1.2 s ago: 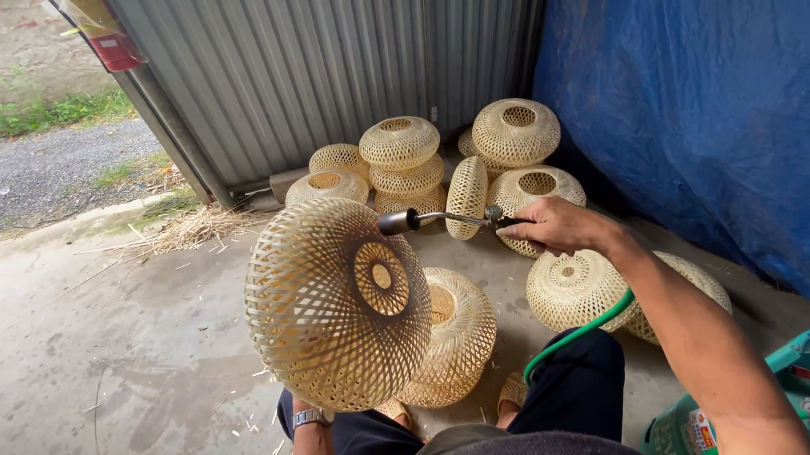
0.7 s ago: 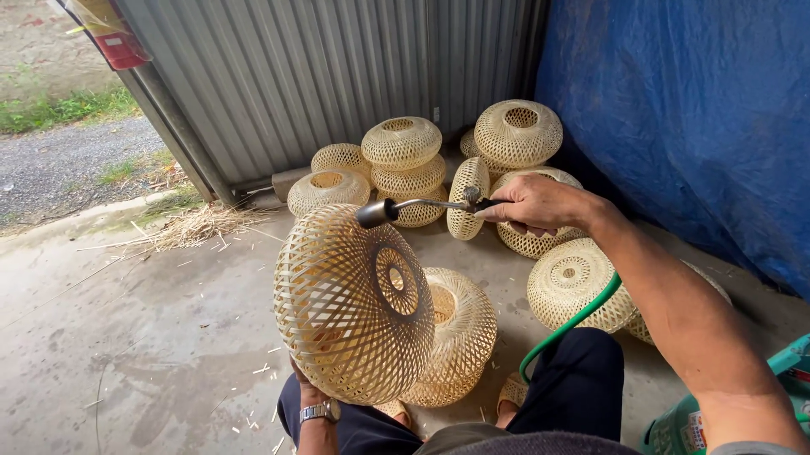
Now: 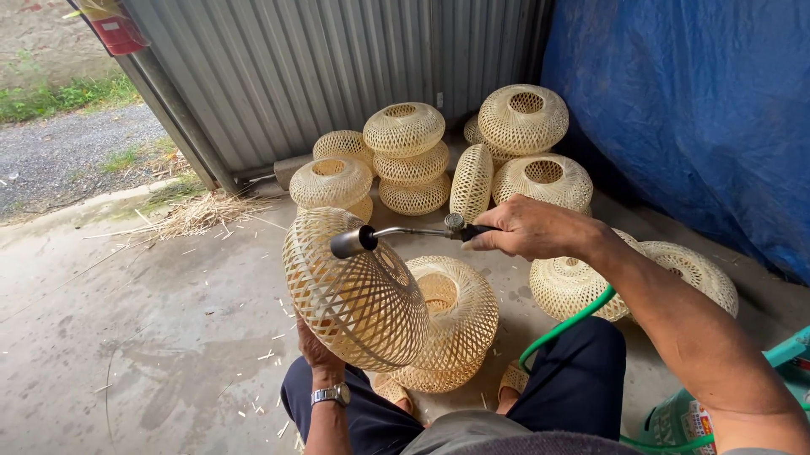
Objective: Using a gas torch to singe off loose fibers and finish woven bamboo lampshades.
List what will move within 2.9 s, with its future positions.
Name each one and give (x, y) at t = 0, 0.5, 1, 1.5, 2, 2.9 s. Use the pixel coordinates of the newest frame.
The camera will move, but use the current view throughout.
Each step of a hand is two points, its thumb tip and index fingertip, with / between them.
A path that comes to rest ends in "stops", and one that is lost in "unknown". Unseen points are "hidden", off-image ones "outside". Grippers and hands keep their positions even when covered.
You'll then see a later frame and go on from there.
woven bamboo lampshade: (354, 291) (351, 293) (351, 293) (328, 286) (318, 288) (330, 302)
gas torch with green hose: (430, 231) (441, 219) (466, 244) (483, 269) (507, 265) (516, 242)
left hand: (296, 313)/(313, 297) (295, 310)/(306, 293) (290, 319)/(307, 304) (284, 331)/(299, 307) (337, 328)/(318, 315) (288, 366)/(311, 346)
right hand: (473, 247)/(482, 251) (481, 237)/(494, 237) (512, 255)/(522, 265) (522, 286)/(540, 296) (546, 279)/(554, 293) (551, 257)/(562, 274)

